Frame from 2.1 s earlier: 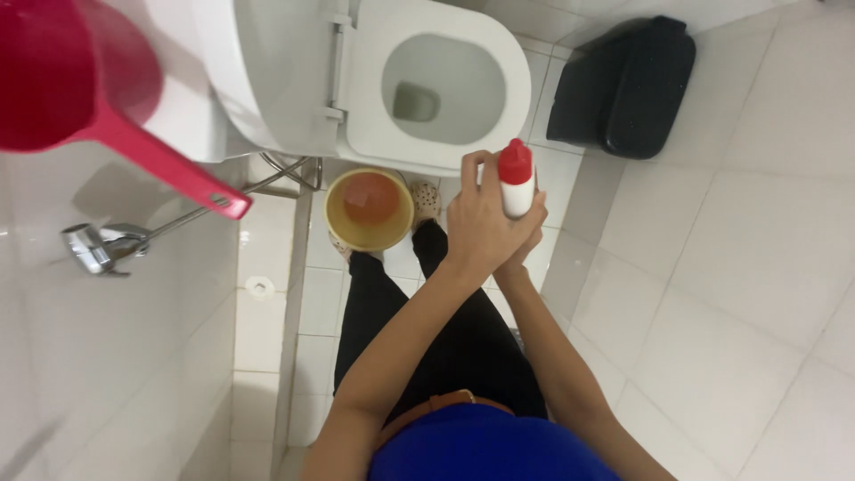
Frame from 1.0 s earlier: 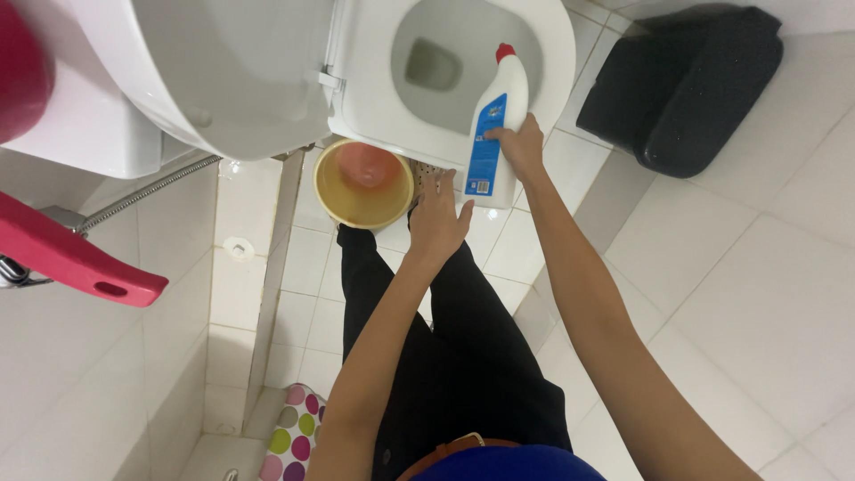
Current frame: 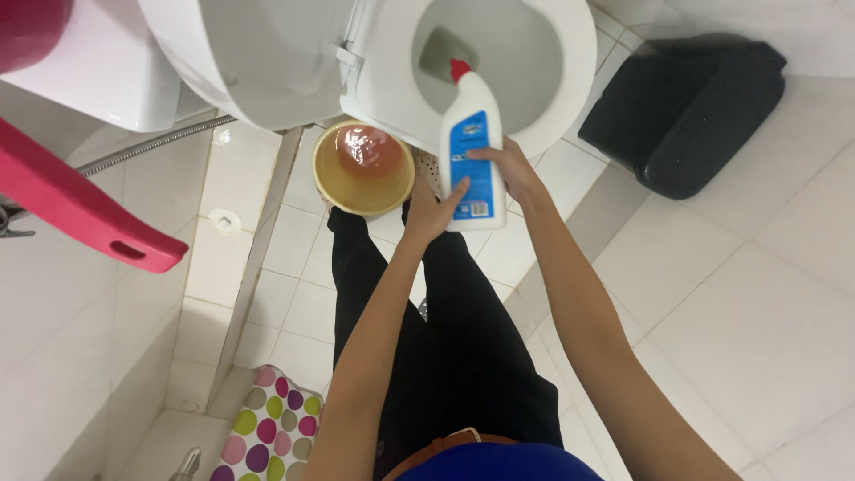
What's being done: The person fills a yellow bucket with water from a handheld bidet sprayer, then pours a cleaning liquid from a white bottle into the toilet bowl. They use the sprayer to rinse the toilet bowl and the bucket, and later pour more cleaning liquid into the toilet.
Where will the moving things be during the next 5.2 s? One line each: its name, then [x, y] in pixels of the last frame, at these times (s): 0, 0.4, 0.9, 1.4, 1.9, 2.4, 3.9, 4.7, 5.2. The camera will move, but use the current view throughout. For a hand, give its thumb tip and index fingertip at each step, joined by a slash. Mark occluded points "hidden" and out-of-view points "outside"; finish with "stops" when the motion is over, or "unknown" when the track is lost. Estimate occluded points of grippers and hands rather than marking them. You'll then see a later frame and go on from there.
white cleaner bottle with blue label: [472, 158] [505, 180] [539, 241] [516, 213] [489, 215] [537, 219] [559, 187] [493, 191] [546, 192]
red bottle cap: [460, 69] [518, 85] [631, 186] [543, 148] [466, 132] [421, 129] [416, 189] [416, 195] [413, 202]
left hand: [467, 182]/[441, 165] [496, 216]/[464, 185] [619, 201]/[663, 164] [558, 171]/[565, 120] [505, 116]/[498, 112] [430, 90]/[425, 129] [437, 168]/[424, 186] [438, 178]/[427, 190] [438, 185]/[417, 202]
right hand: [470, 155]/[474, 138] [504, 181]/[505, 165] [549, 261]/[544, 201] [515, 241]/[516, 190] [487, 240]/[487, 184] [521, 221]/[545, 191] [544, 180]/[567, 168] [480, 185]/[502, 166] [536, 183]/[558, 174]

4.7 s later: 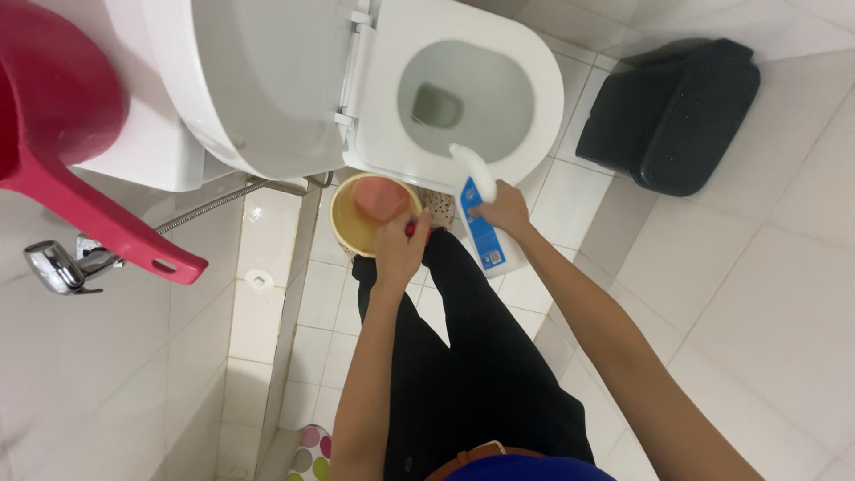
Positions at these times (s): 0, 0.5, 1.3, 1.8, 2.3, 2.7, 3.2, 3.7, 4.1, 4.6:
white cleaner bottle with blue label: [485, 216] [534, 208] [486, 209] [361, 283] [339, 265] [320, 263] [340, 260] outside outside outside
red bottle cap: [410, 228] [409, 238] [305, 299] [105, 419] outside outside [238, 262] hidden outside outside
left hand: [426, 210]/[419, 223] [426, 215]/[413, 235] [345, 281]/[336, 254] [232, 335]/[200, 304] [163, 368]/[119, 325] [140, 339]/[59, 218] [68, 304]/outside [117, 215]/[101, 186] [166, 195]/[142, 160] [152, 198]/[125, 156]
right hand: [471, 213]/[489, 193] [523, 202]/[542, 190] [469, 230]/[492, 194] [345, 331]/[354, 288] [302, 315]/[313, 268] [279, 312]/[292, 260] [309, 315]/[306, 243] outside outside outside

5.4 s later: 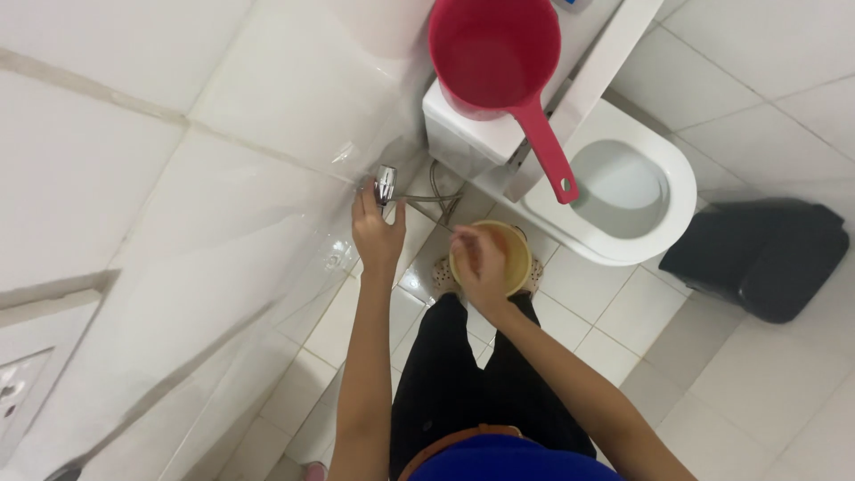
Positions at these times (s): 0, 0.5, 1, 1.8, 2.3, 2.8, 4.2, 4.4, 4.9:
chrome handheld bidet sprayer: [385, 186] [385, 186] [385, 186] [385, 186] [385, 186] [385, 186] [405, 177] [403, 180] [519, 259]
left hand: [404, 196]/[375, 173] [393, 188]/[366, 164] [446, 180]/[431, 159] [495, 204]/[494, 194] [727, 243]/[747, 236] [774, 291]/[797, 279] [413, 183]/[391, 173] [409, 190]/[390, 180] [536, 269]/[512, 254]
right hand: [459, 241]/[459, 229] [497, 282]/[498, 274] [581, 129]/[578, 121] [694, 316]/[685, 306] outside outside [607, 190]/[632, 163] [634, 248]/[654, 235] [484, 277]/[524, 247]

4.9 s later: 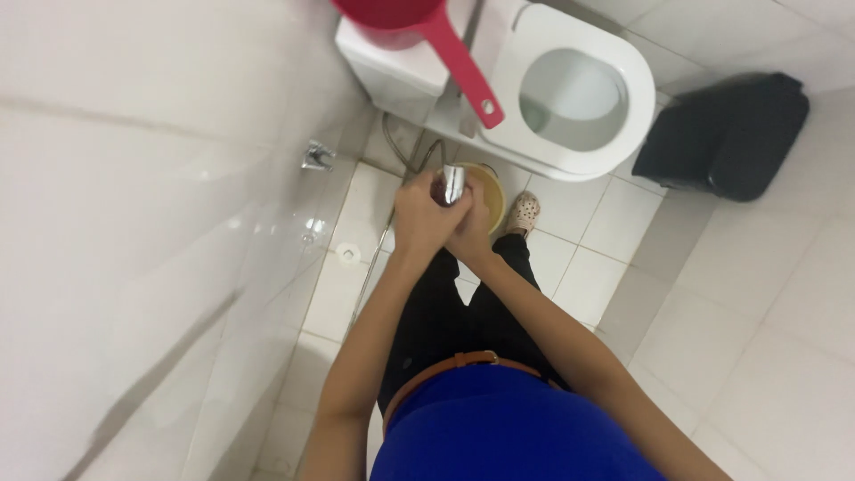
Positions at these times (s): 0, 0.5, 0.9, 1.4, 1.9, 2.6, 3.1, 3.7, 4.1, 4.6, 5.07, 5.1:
chrome handheld bidet sprayer: [452, 186] [638, 185] [665, 166] [626, 162] [610, 162] [632, 158] [617, 159] [640, 153] [619, 145] [657, 173] [604, 155] [606, 152]
left hand: [468, 191]/[443, 183] [581, 199]/[583, 175] [523, 198]/[521, 183] [534, 210]/[530, 195] [509, 214]/[488, 184] [532, 116]/[506, 47] [516, 105]/[494, 35] [506, 87]/[487, 16] [510, 89]/[485, 18] [510, 95]/[481, 26] stops
right hand: [426, 214]/[456, 173] [603, 190]/[608, 188] [645, 167]/[645, 174] [609, 168]/[609, 176] [595, 166]/[595, 178] [615, 164]/[614, 175] [604, 167]/[604, 176] [623, 162]/[622, 169] [604, 155]/[606, 164] [639, 178]/[637, 190] [596, 166]/[593, 176] [596, 162]/[594, 171]

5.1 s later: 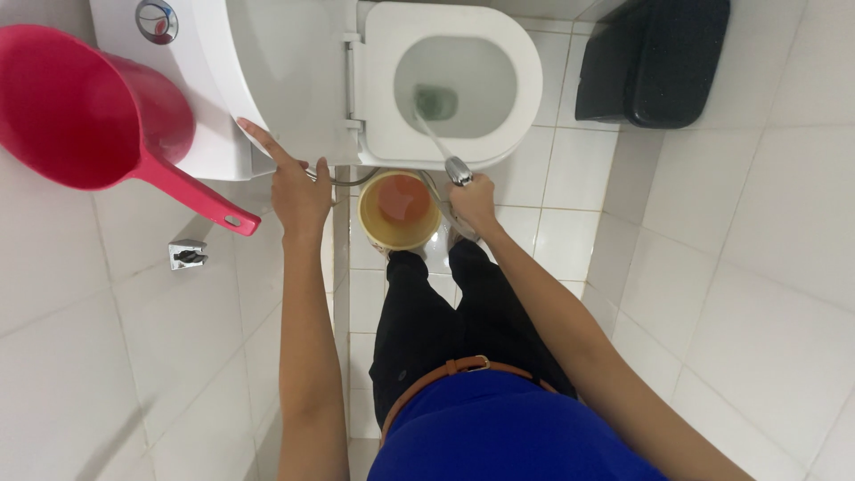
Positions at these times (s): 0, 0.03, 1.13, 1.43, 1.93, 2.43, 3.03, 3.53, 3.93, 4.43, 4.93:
chrome handheld bidet sprayer: [458, 171] [458, 168] [448, 172] [416, 163] [450, 147] [472, 137] [577, 155] [566, 160] [466, 165] [448, 201] [486, 175]
left hand: [320, 165]/[238, 128] [320, 165]/[239, 129] [324, 166]/[246, 126] [323, 164]/[243, 127] [321, 164]/[242, 129] [322, 164]/[240, 130] [319, 162]/[259, 135] [317, 162]/[247, 135] stops
right hand: [455, 183]/[458, 192] [452, 180]/[456, 187] [440, 191]/[445, 194] [407, 181]/[415, 183] [435, 161]/[440, 167] [451, 144]/[457, 151] [555, 159]/[557, 169] [547, 166]/[548, 174] [460, 180]/[464, 184] [442, 211]/[448, 218] [477, 187]/[481, 196]

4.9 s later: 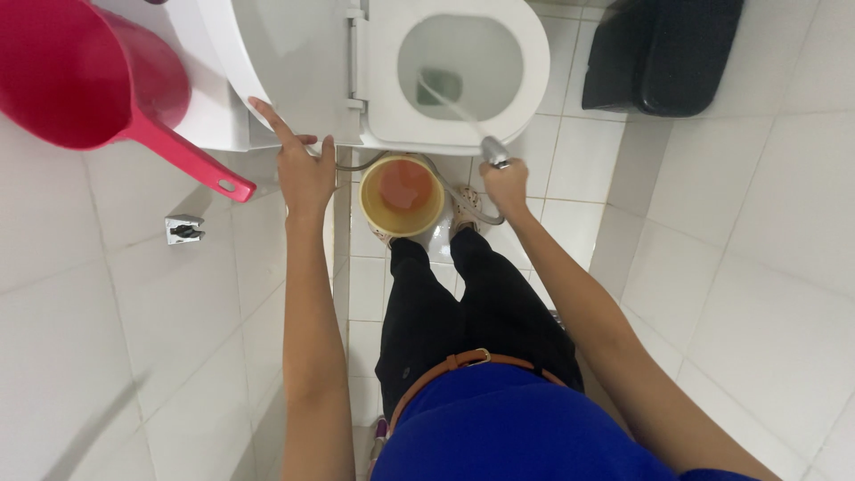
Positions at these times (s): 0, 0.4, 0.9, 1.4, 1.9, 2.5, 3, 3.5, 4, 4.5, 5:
chrome handheld bidet sprayer: [496, 154] [461, 167] [428, 160] [526, 156] [486, 141] [519, 140] [418, 177] [513, 126] [535, 124] [528, 134] [488, 131]
left hand: [328, 143]/[247, 103] [330, 144]/[251, 103] [332, 146]/[253, 105] [334, 148]/[255, 106] [337, 148]/[256, 109] [333, 147]/[255, 104] [396, 163]/[383, 145] [437, 144]/[434, 134] [457, 136]/[459, 108] [450, 122]/[440, 96] [268, 91]/[225, 79]
right hand: [486, 166]/[489, 176] [452, 182]/[455, 185] [423, 177]/[430, 179] [512, 167]/[511, 176] [474, 153]/[478, 159] [513, 151]/[513, 165] [415, 189]/[424, 172] [504, 137]/[508, 145] [522, 136]/[526, 141] [517, 145]/[523, 152] [477, 145]/[480, 151]

